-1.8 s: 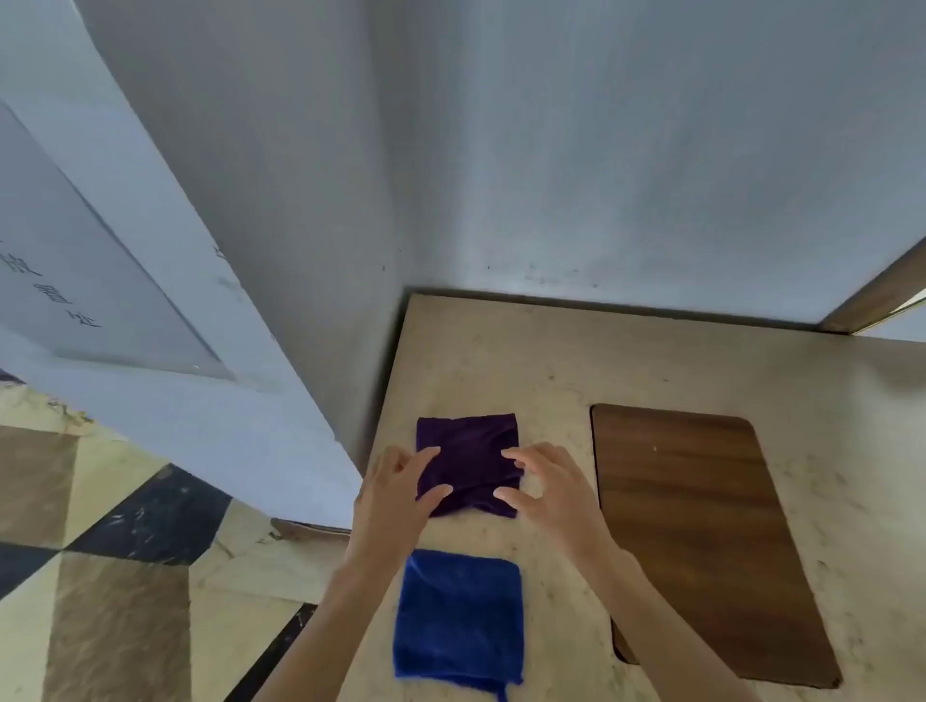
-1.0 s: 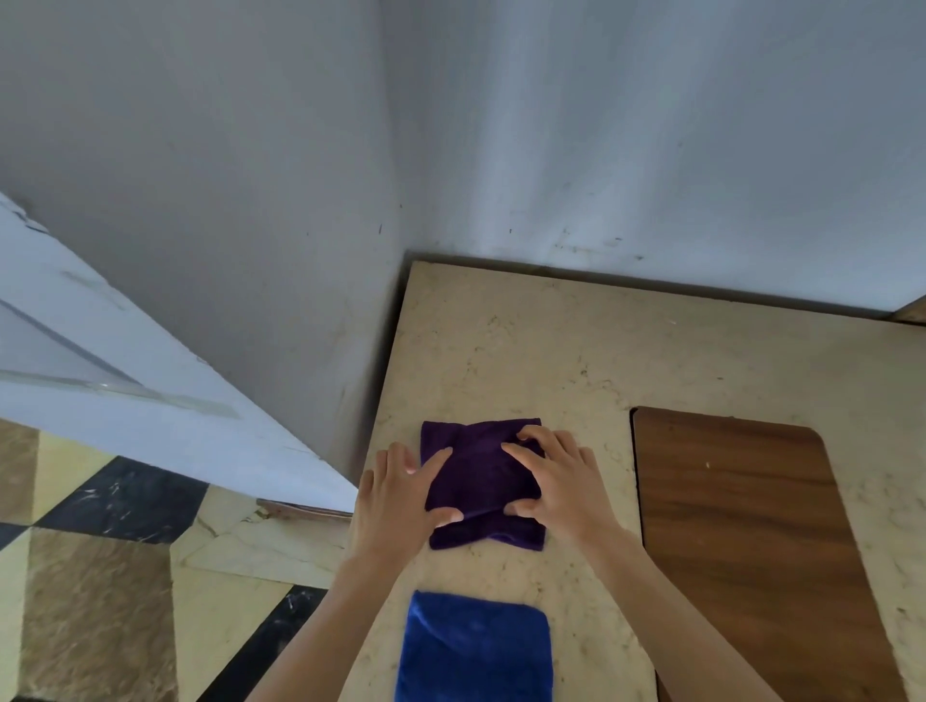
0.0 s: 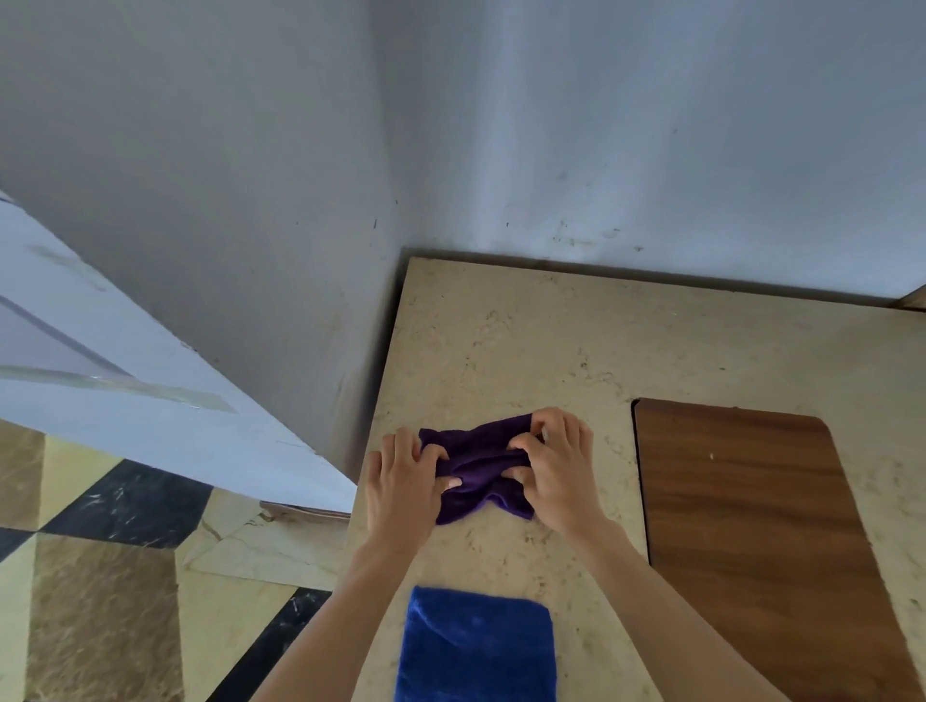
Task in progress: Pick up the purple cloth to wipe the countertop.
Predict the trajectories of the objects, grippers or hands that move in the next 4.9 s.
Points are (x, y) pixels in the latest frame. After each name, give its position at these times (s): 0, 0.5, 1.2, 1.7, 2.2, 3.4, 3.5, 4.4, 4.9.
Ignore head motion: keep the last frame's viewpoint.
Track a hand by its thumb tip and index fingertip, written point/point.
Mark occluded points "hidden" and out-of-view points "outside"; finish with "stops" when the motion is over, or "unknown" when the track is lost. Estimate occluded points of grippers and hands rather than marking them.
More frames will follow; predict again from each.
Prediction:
purple cloth: (480, 466) (496, 487) outside outside outside outside outside outside outside
left hand: (457, 476)/(436, 459) (459, 494)/(441, 472) (669, 668)/(647, 607) outside outside outside outside outside outside
right hand: (506, 474)/(518, 451) (527, 491)/(536, 470) outside outside outside outside outside outside outside

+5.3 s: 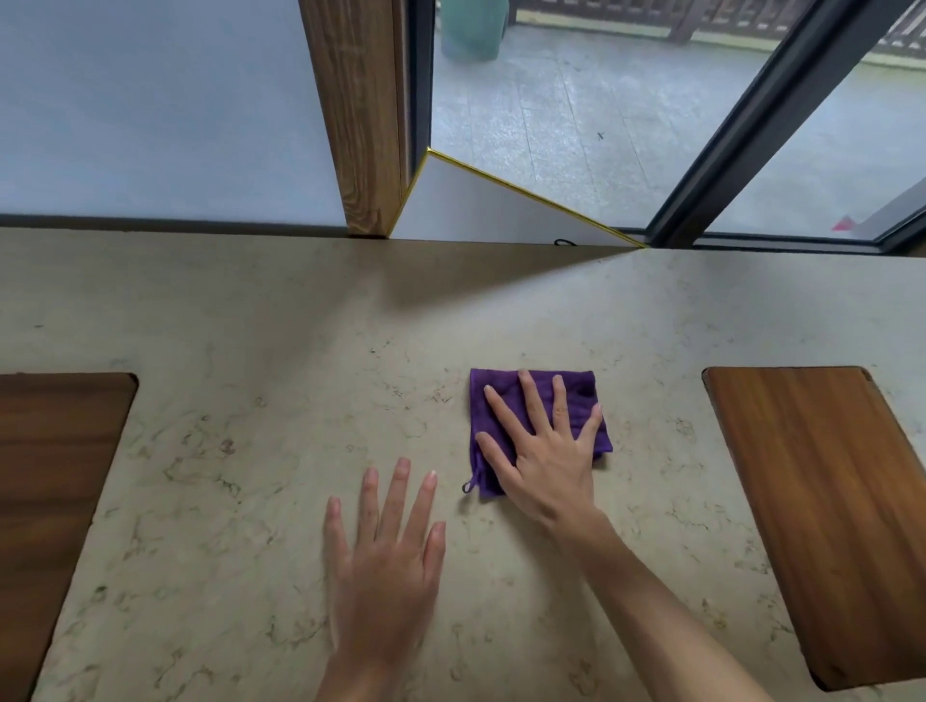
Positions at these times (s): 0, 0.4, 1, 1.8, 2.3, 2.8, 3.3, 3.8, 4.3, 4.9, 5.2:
purple cloth: (537, 427) (524, 379) (571, 667) (572, 354) (510, 365) (545, 672) (584, 457) (605, 339) outside (493, 352) (527, 490)
left hand: (432, 529)/(422, 476) (431, 523)/(422, 471) (432, 529)/(421, 474) (432, 526)/(426, 471) (432, 525)/(424, 472) (415, 525)/(401, 470) stops
right hand: (486, 436)/(495, 386) (475, 387)/(484, 344) outside/(510, 615) (527, 351)/(536, 311) (467, 374)/(465, 333) outside/(478, 638) (530, 458)/(539, 409) (563, 344)/(566, 308) outside/(534, 664) (445, 356)/(448, 318) (470, 505)/(477, 451)

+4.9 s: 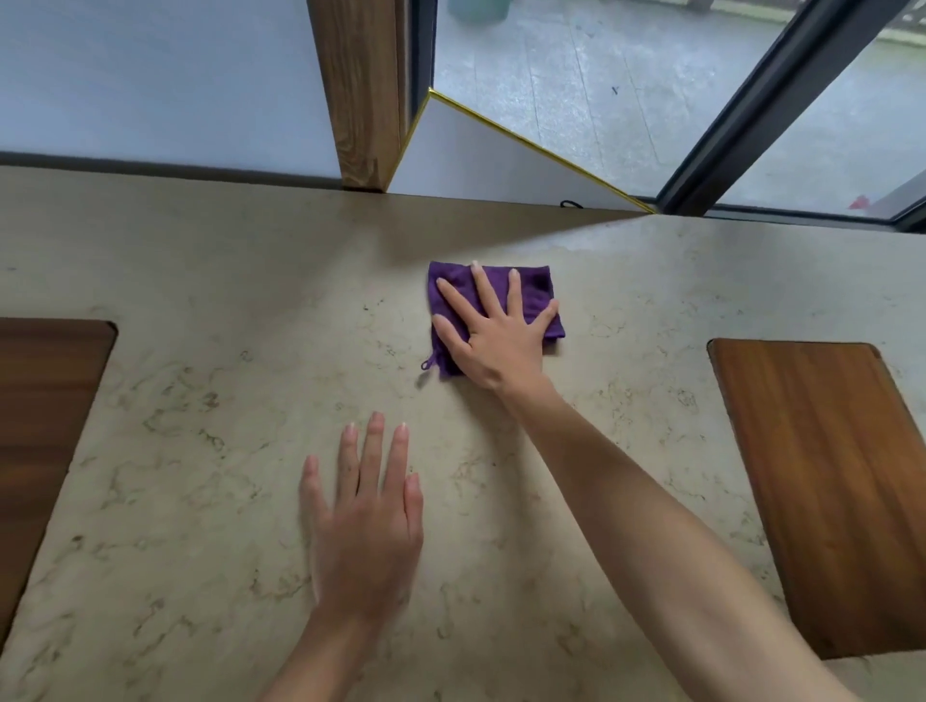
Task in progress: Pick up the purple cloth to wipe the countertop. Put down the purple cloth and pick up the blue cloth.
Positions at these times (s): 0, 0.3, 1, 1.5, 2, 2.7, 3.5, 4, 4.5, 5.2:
purple cloth: (492, 314) (523, 454) (545, 627) (538, 626) (540, 623) (548, 618) outside outside outside outside
left hand: (405, 480)/(393, 427) (404, 481)/(390, 429) (398, 489)/(390, 446) (502, 653)/(487, 563) (500, 639)/(494, 566) (494, 622)/(482, 597) outside unknown
right hand: (441, 316)/(446, 277) (462, 468)/(471, 414) (476, 642)/(484, 571) (578, 654)/(594, 566) (578, 642)/(581, 575) (596, 607)/(601, 592) outside outside outside outside

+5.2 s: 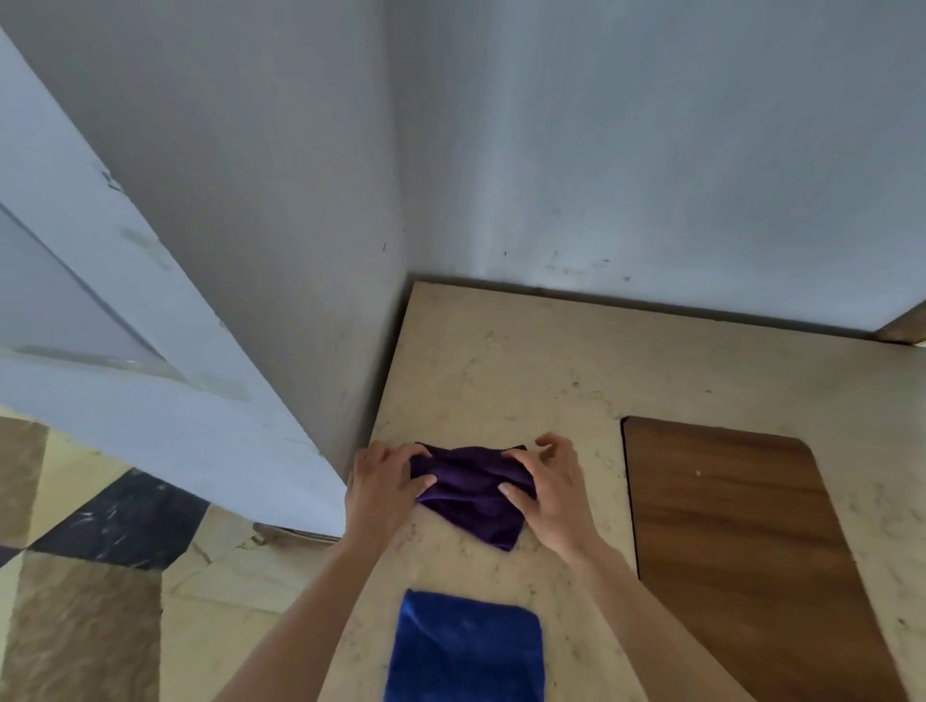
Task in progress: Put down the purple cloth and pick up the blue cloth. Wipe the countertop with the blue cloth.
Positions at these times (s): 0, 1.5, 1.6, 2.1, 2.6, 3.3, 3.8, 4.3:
blue cloth: (466, 651) (465, 685) (467, 691) outside outside outside outside outside
left hand: (428, 473)/(426, 456) (409, 690)/(409, 674) (408, 694)/(406, 679) outside outside outside outside outside
right hand: (502, 484)/(507, 455) outside/(517, 684) outside/(525, 689) outside outside outside outside outside

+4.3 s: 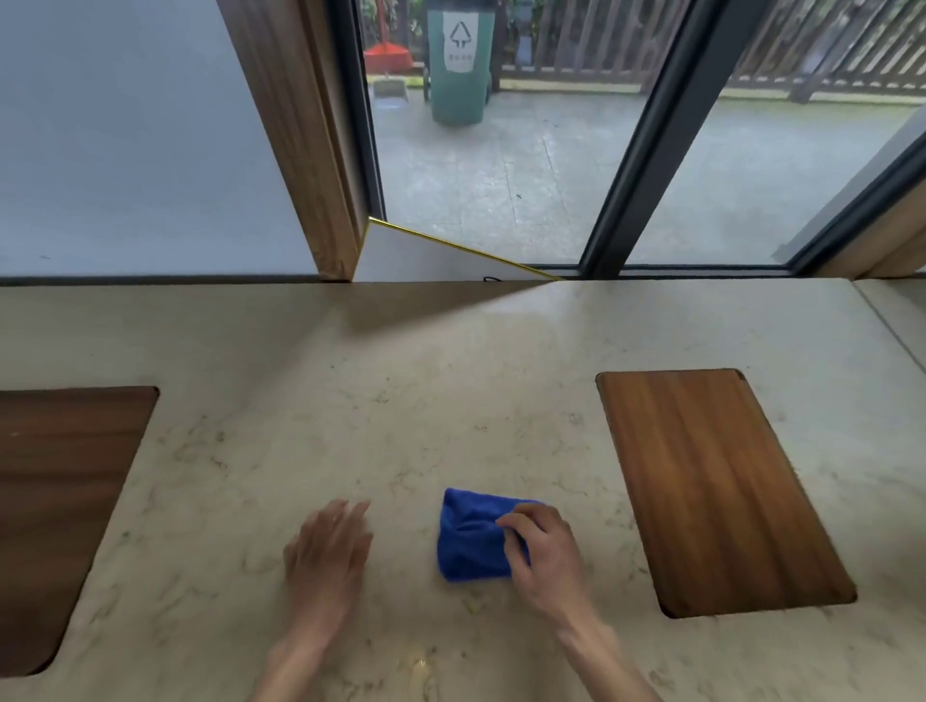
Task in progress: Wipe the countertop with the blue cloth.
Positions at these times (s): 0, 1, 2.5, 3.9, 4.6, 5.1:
blue cloth: (488, 536) (455, 604) (454, 674) (550, 689) (535, 349) (529, 406)
left hand: (366, 530)/(362, 506) (341, 523)/(336, 482) stops
right hand: (510, 536)/(500, 526) (419, 583)/(419, 549) (406, 692)/(430, 662) outside (518, 338)/(512, 318) (506, 400)/(501, 371)

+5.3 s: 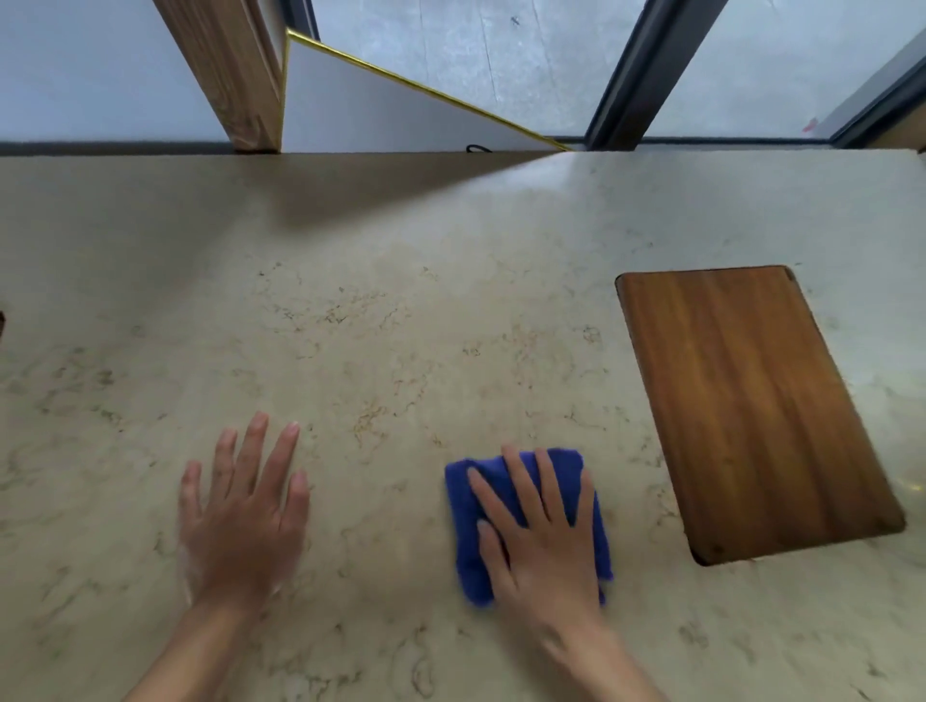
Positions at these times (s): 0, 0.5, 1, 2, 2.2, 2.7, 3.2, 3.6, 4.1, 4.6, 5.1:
blue cloth: (527, 527) (487, 475) (463, 389) (459, 493) (461, 495) (456, 492) (455, 481) (459, 482) (427, 540) outside outside
left hand: (293, 481)/(284, 432) (292, 480)/(284, 431) (291, 478)/(285, 429) (286, 495)/(283, 448) (365, 496)/(373, 466) (317, 511)/(319, 478) (324, 510)/(308, 464) (323, 513)/(309, 467) (266, 638)/(286, 615) outside outside
right hand: (489, 527)/(481, 476) (452, 458)/(447, 413) (432, 382)/(426, 339) (450, 478)/(446, 428) (488, 473)/(492, 442) (448, 510)/(456, 438) (457, 489)/(463, 451) (459, 471)/(466, 460) (439, 548)/(446, 528) outside unknown

